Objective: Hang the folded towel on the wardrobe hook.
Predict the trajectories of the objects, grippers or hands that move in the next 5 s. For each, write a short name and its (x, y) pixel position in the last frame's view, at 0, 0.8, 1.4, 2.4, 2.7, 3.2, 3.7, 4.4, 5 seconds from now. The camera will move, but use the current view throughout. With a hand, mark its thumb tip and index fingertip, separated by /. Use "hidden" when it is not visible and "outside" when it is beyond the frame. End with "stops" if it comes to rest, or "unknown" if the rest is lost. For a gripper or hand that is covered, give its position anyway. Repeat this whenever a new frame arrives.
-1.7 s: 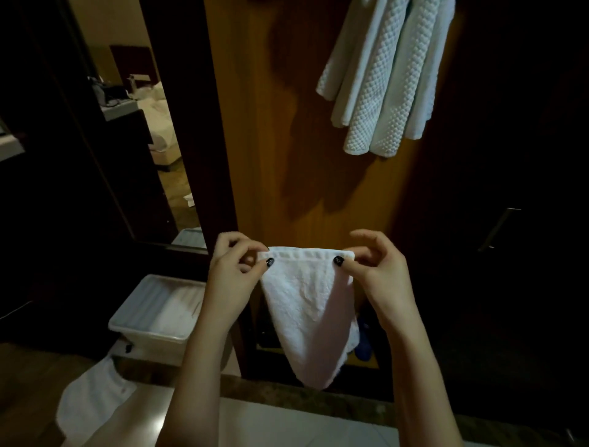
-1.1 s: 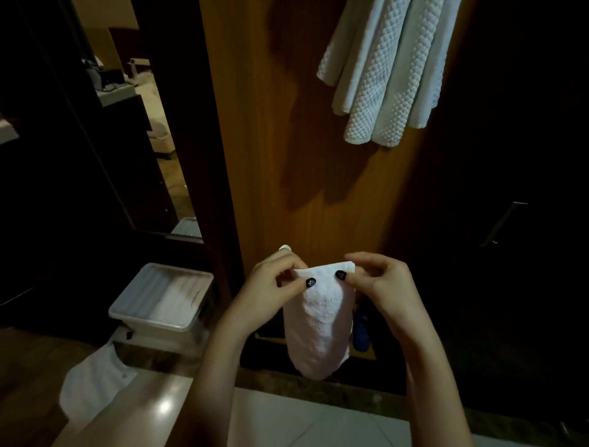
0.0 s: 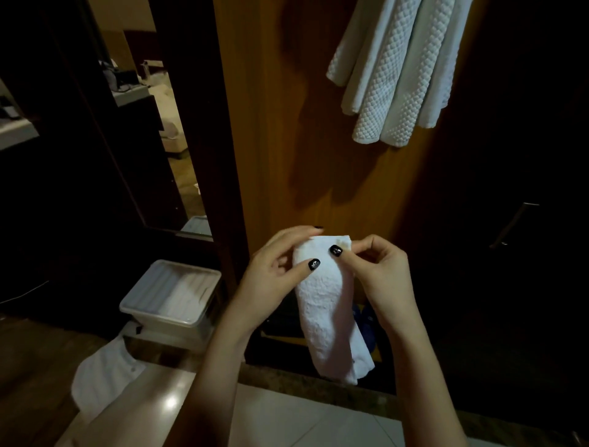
small white towel: (328, 309) (311, 268) (309, 269) (312, 278) (309, 279) (287, 249) (302, 242) (295, 233) (313, 228)
left hand: (316, 261)/(324, 233) (297, 215)/(308, 192) (284, 218)/(303, 199) (299, 216)/(294, 185) (293, 215)/(296, 190) (264, 190)/(247, 159) (255, 191)/(238, 169) (276, 169)/(267, 144) (258, 188)/(257, 168)
right hand: (332, 249)/(346, 259) (326, 254)/(326, 249) (316, 266)/(331, 281) (317, 269)/(339, 286) (314, 268)/(321, 281) (315, 306)/(337, 310) (354, 269)/(372, 287) (332, 280)/(328, 290) (382, 259)/(387, 260)

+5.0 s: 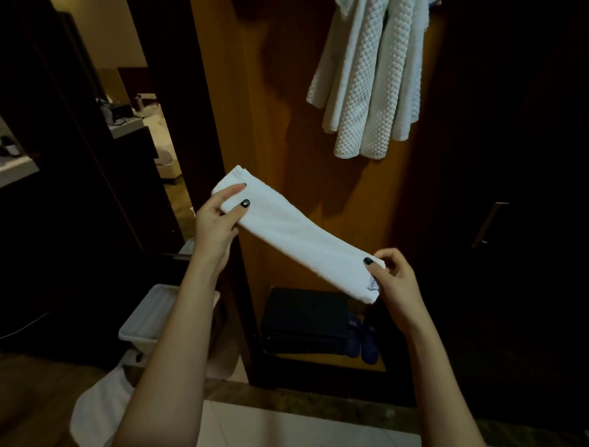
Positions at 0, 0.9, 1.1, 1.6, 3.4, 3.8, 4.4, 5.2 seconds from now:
small white towel: (299, 237) (371, 202) (377, 166) (396, 37) hidden outside outside hidden
left hand: (247, 204)/(245, 186) (308, 186)/(319, 172) (314, 154)/(323, 139) (334, 40)/(340, 15) unknown
right hand: (365, 261)/(370, 261) (451, 206)/(456, 178) (463, 173)/(444, 159) (471, 47)/(469, 20) unknown

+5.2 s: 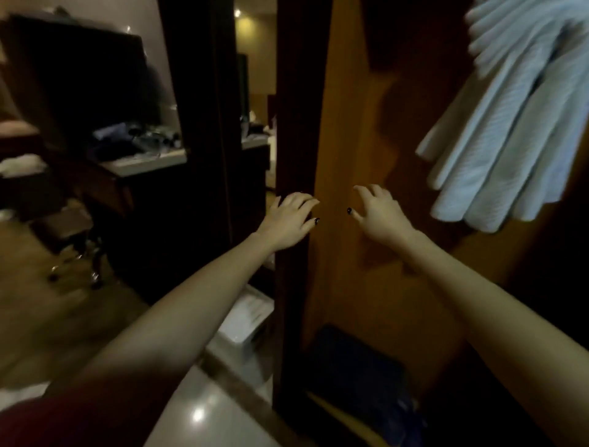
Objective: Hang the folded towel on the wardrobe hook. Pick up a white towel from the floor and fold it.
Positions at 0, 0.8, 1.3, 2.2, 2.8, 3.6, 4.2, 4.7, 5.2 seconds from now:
small white towel with red emblem: hidden (164, 357) (164, 357) (164, 357) (159, 360) (141, 329) (112, 297) (91, 270) (116, 296)
left hand: (316, 219)/(318, 200) (109, 366)/(103, 349) (86, 330)/(83, 318) (118, 325)/(114, 322) (136, 354)/(135, 358) (111, 328)/(113, 332) (74, 307)/(77, 312) (45, 267)/(49, 271) (66, 273)/(72, 273)
right hand: (350, 208)/(357, 184) (146, 346)/(157, 329) (123, 322)/(134, 310) (146, 316)/(150, 314) (171, 336)/(178, 332) (152, 311)/(155, 316) (133, 268)/(137, 273) (133, 252)/(128, 257) (172, 271)/(169, 277)

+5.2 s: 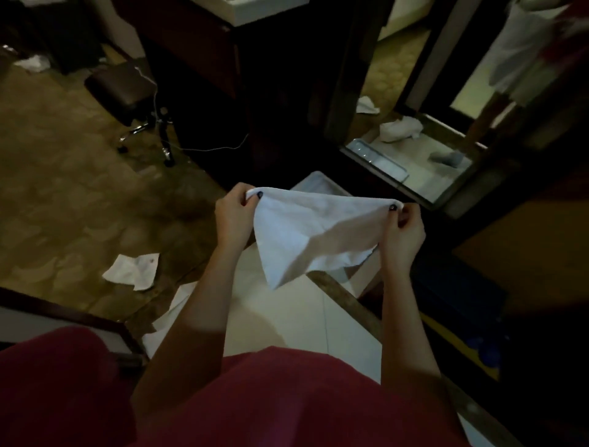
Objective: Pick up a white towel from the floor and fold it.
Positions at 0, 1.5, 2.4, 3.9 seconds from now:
small white towel with red emblem: (318, 230) outside outside outside
left hand: (256, 194)/(261, 194) outside outside outside
right hand: (396, 210)/(391, 217) outside outside outside

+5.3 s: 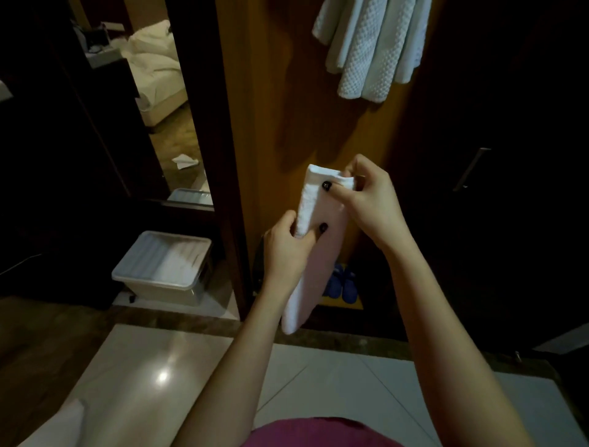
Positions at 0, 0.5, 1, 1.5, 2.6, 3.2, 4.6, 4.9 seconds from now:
small white towel with red emblem: (318, 244) (347, 206) (365, 210) (375, 201) (358, 191) (346, 219) (375, 221) (378, 199)
left hand: (320, 225)/(308, 226) (349, 223)/(339, 225) (339, 189)/(345, 189) (352, 192)/(359, 189) (348, 204)/(339, 214) (347, 196)/(343, 168) (333, 247)/(342, 238) (337, 235)/(336, 236)
right hand: (328, 182)/(347, 185) (369, 127)/(391, 126) (397, 106)/(418, 106) (404, 101)/(423, 105) (381, 94)/(403, 100) (364, 163)/(377, 132) (393, 178)/(397, 157) (394, 172)/(403, 150)

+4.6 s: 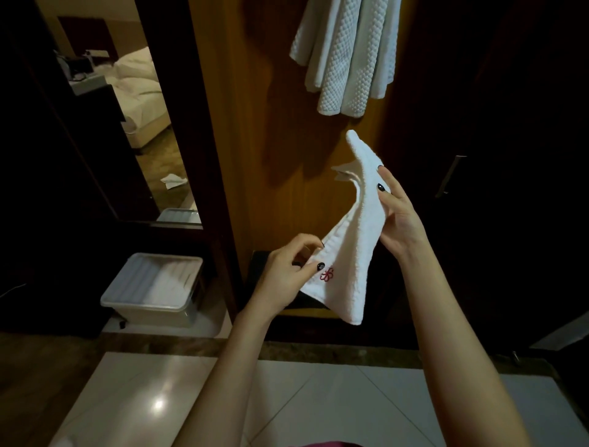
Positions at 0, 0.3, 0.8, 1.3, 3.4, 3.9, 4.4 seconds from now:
small white towel with red emblem: (357, 232) (359, 211) (367, 196) (386, 120) outside outside outside
left hand: (319, 260)/(325, 252) (322, 248)/(322, 249) (325, 237)/(328, 229) (333, 143)/(342, 129) outside outside outside
right hand: (372, 190)/(374, 170) (372, 184)/(379, 163) (391, 177)/(407, 152) (424, 109)/(451, 85) outside outside outside

